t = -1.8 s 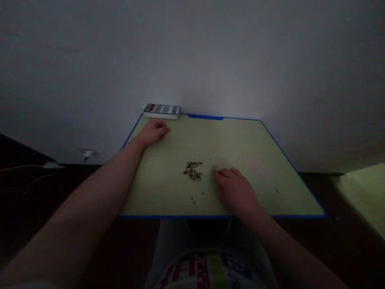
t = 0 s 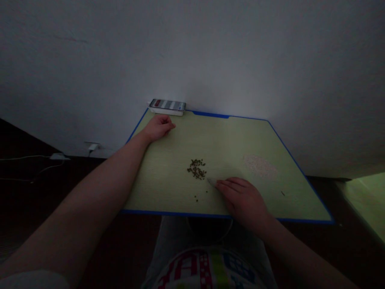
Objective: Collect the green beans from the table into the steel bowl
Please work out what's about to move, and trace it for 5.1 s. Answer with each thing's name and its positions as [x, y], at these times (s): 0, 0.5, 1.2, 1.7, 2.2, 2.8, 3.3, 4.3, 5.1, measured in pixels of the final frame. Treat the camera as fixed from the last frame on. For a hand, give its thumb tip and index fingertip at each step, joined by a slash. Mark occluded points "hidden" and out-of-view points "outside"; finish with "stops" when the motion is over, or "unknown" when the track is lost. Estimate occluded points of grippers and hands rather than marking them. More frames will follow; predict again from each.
clear plastic scraper: [212, 183] [212, 180] [209, 179] [218, 180] [212, 176] [209, 182] [209, 190] [206, 192] [205, 189]
right hand: [226, 194]/[213, 186] [226, 187]/[214, 181] [220, 184]/[211, 181] [223, 182]/[214, 181] [224, 180]/[218, 178] [219, 184]/[211, 183] [223, 194]/[212, 192] [219, 199]/[207, 194] [216, 202]/[206, 193]

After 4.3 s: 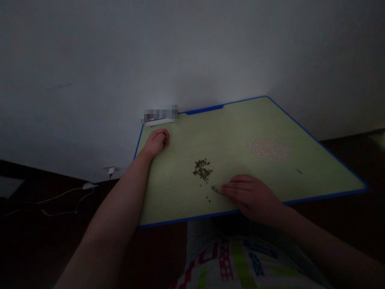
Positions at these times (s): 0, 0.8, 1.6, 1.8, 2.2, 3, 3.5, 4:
clear plastic scraper: [217, 190] [216, 187] [214, 183] [211, 185] [214, 182] [223, 173] [216, 174] [240, 151]
right hand: [232, 195]/[219, 192] [230, 197]/[218, 191] [224, 194]/[214, 187] [221, 198]/[212, 191] [223, 192]/[215, 186] [231, 184]/[223, 177] [224, 185]/[218, 180] [246, 160]/[240, 156]

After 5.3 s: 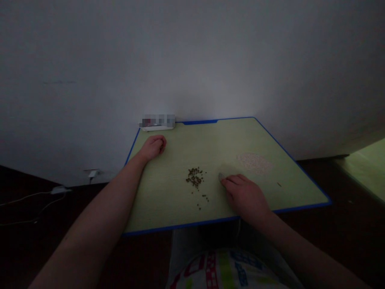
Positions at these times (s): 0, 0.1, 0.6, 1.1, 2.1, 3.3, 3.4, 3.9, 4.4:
clear plastic scraper: [221, 177] [215, 181] [206, 181] [230, 163] [205, 175] [213, 187] [213, 182] [212, 183] [210, 185]
right hand: [227, 188]/[220, 184] [223, 191]/[216, 187] [212, 191]/[208, 190] [235, 167]/[229, 166] [217, 175]/[207, 176] [224, 186]/[215, 188] [223, 183]/[216, 183] [221, 183]/[214, 182] [219, 184]/[212, 184]

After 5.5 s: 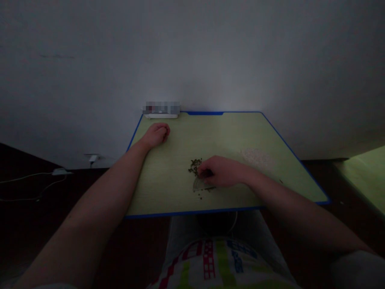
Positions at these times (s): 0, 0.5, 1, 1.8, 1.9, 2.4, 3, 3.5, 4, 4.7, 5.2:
clear plastic scraper: [201, 184] [182, 192] [197, 199] [215, 202] [217, 203] [217, 192] [202, 184] [205, 182] [205, 179] [204, 178] [236, 157]
right hand: [210, 181]/[205, 182] [189, 185]/[181, 191] [199, 190]/[193, 195] [224, 197]/[217, 200] [226, 198]/[219, 201] [229, 198]/[218, 194] [209, 200]/[201, 188] [213, 199]/[205, 186] [212, 194]/[205, 183] [211, 190]/[204, 180] [239, 166]/[235, 161]

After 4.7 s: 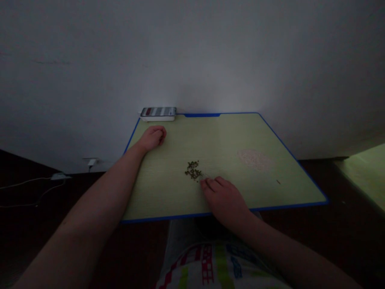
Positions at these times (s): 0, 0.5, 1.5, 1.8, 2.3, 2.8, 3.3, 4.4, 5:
clear plastic scraper: [202, 180] [234, 158] [207, 180] [211, 188] [207, 182] [206, 183] [204, 192] [204, 184] [202, 183]
right hand: [209, 193]/[202, 182] [236, 168]/[233, 162] [220, 185]/[206, 184] [226, 195]/[212, 193] [219, 189]/[207, 186] [219, 189]/[207, 187] [216, 202]/[204, 195] [214, 195]/[204, 186] [212, 194]/[200, 187]

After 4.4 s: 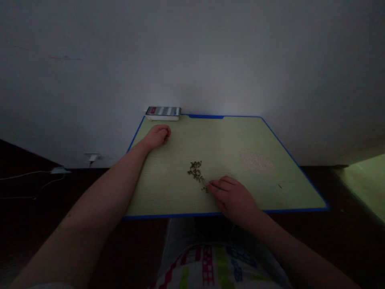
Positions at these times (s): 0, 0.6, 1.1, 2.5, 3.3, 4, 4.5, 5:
clear plastic scraper: [206, 185] [204, 184] [206, 193] [203, 189] [201, 186] [203, 191] [199, 183] [209, 181]
right hand: [215, 196]/[206, 187] [213, 195]/[202, 187] [219, 203]/[205, 197] [213, 198]/[202, 192] [209, 197]/[199, 189] [215, 198]/[203, 194] [206, 179]/[199, 180] [217, 181]/[209, 181]

